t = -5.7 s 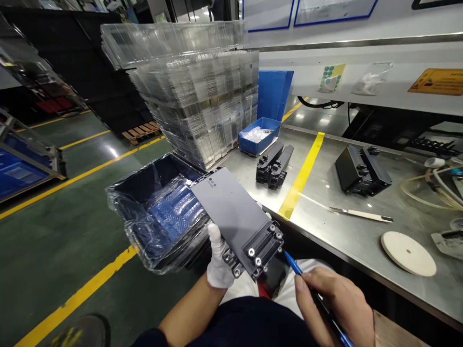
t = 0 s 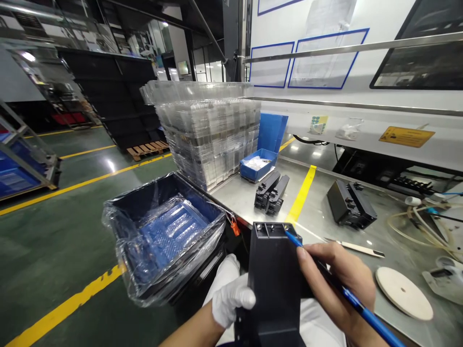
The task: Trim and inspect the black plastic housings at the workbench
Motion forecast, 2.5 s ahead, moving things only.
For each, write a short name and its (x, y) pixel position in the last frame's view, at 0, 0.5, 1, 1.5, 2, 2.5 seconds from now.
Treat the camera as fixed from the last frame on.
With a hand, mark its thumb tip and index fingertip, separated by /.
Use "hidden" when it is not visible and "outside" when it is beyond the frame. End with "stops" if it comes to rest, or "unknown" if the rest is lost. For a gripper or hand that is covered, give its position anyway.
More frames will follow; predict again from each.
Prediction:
blue deburring tool: (340, 287) (316, 279) (318, 318) (322, 334) (299, 341) (342, 292)
black plastic housing: (275, 284) (264, 264) (255, 244) (253, 244) (255, 245) (283, 269)
right hand: (300, 250)/(301, 258) (300, 267)/(302, 261) (304, 306)/(304, 307) (298, 304)/(299, 311) (279, 315)/(278, 331) (310, 256)/(314, 259)

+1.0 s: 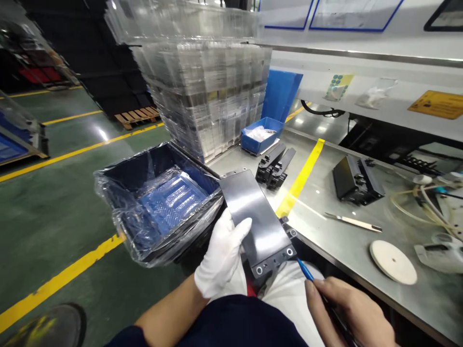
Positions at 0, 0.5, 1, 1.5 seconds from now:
blue deburring tool: (326, 300) (328, 313) (302, 318) (366, 282)
black plastic housing: (257, 222) (255, 221) (257, 222) (289, 248)
left hand: (254, 214)/(248, 193) (256, 220)/(246, 199) (256, 220)/(251, 206) (289, 261)/(288, 242)
right hand: (310, 285)/(311, 289) (302, 282)/(304, 290) (281, 291)/(280, 307) (325, 239)/(333, 244)

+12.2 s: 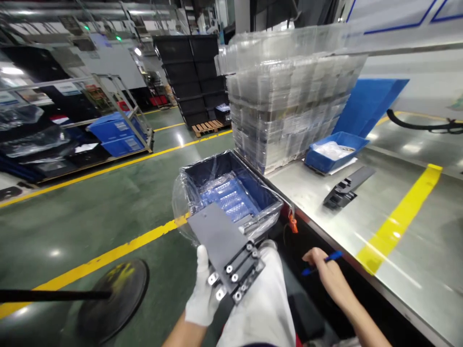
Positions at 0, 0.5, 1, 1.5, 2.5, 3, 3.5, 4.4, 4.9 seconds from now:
blue deburring tool: (322, 263) outside outside outside outside outside outside outside outside
black plastic housing: (226, 251) (236, 253) (247, 257) (261, 261) (269, 254) (276, 257) (266, 254) (268, 256) (260, 258)
black plastic housing: (226, 251) (236, 253) (247, 257) (261, 261) (269, 254) (276, 257) (266, 254) (268, 256) (260, 258)
right hand: (314, 250)/(305, 262) outside outside outside outside outside (330, 344)/outside outside (350, 333)/(361, 345)

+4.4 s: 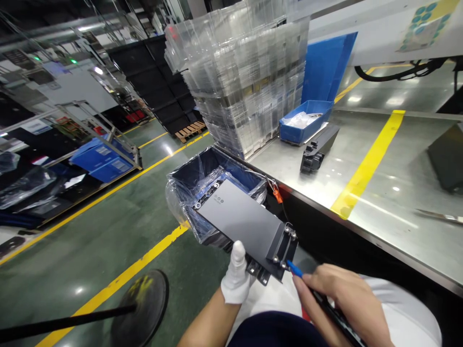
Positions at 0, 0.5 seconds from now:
blue deburring tool: (324, 304) (343, 294)
left hand: (236, 241)/(254, 226) (227, 248)/(243, 227)
right hand: (298, 276)/(300, 287) (305, 261)/(309, 265)

